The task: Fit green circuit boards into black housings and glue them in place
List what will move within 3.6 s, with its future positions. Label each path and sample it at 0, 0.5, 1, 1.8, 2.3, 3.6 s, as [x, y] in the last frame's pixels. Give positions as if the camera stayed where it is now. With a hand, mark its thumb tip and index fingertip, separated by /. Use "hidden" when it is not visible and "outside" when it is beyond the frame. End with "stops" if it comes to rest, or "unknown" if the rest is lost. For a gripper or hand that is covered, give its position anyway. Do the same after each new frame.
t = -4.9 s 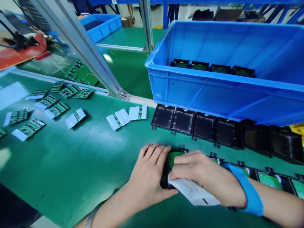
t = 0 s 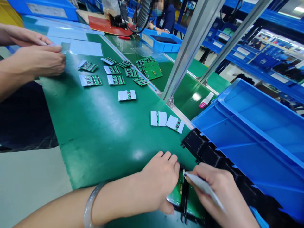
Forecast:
white glue tube: [204, 188] [237, 178] [200, 187] [191, 189] [187, 190] [188, 186]
black housing with green board: [176, 189] [175, 186] [175, 181] [173, 179] stops
left hand: [173, 214]/[171, 170] [167, 218]/[182, 163] [157, 209]/[175, 168] [154, 206]/[176, 164] [155, 204]/[176, 167] [155, 200]/[174, 169]
right hand: [191, 178]/[195, 191] [219, 175]/[213, 182] [179, 187]/[178, 187] [171, 189]/[177, 197] [168, 190]/[177, 195] [168, 188]/[178, 194]

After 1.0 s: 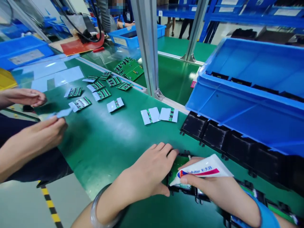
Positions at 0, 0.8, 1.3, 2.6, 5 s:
white glue tube: [202, 170] [192, 179] [188, 181] [189, 177] outside
left hand: [168, 200]/[177, 158] [166, 197]/[178, 154] [166, 195]/[178, 156] [166, 192]/[177, 159] unknown
right hand: [180, 176]/[181, 176] [175, 179]/[180, 186] [172, 181]/[180, 183] [171, 179]/[181, 183] unknown

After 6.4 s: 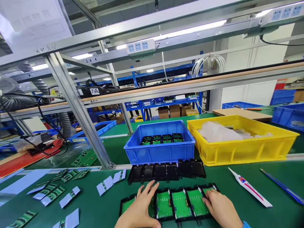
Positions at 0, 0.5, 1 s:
black housing with green board: [211, 196] [205, 171] [200, 147]
left hand: outside/[158, 182] [149, 151]/[150, 145] [147, 151]/[149, 149]

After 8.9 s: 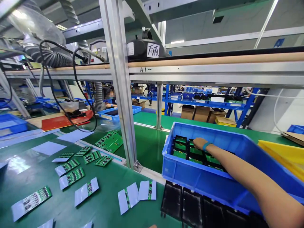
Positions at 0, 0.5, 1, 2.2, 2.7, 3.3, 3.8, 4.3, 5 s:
row of empty black housings: [216, 214] [216, 214] [222, 219] outside outside stops
green circuit board with pale pads: [87, 225] [87, 225] [87, 225] [87, 225] outside outside outside outside outside

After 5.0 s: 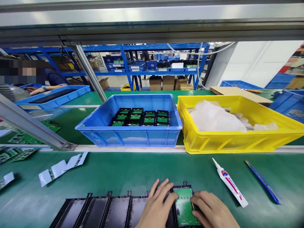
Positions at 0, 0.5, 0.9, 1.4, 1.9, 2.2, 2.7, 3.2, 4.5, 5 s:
green circuit board with pale pads: [186, 206] [183, 200] [183, 201] [186, 202] [185, 201] [185, 203] [184, 203] [184, 202] hidden hidden
green circuit board with pale pads: hidden hidden hidden hidden hidden hidden hidden hidden outside [49, 204]
left hand: outside/[180, 198] [174, 210]/[178, 194] [181, 214]/[178, 185] [175, 216]/[176, 188] [179, 216]/[177, 185] [183, 210]/[183, 204] [179, 212]/[185, 218] [176, 210]/[183, 216] outside [21, 213]/[60, 194]

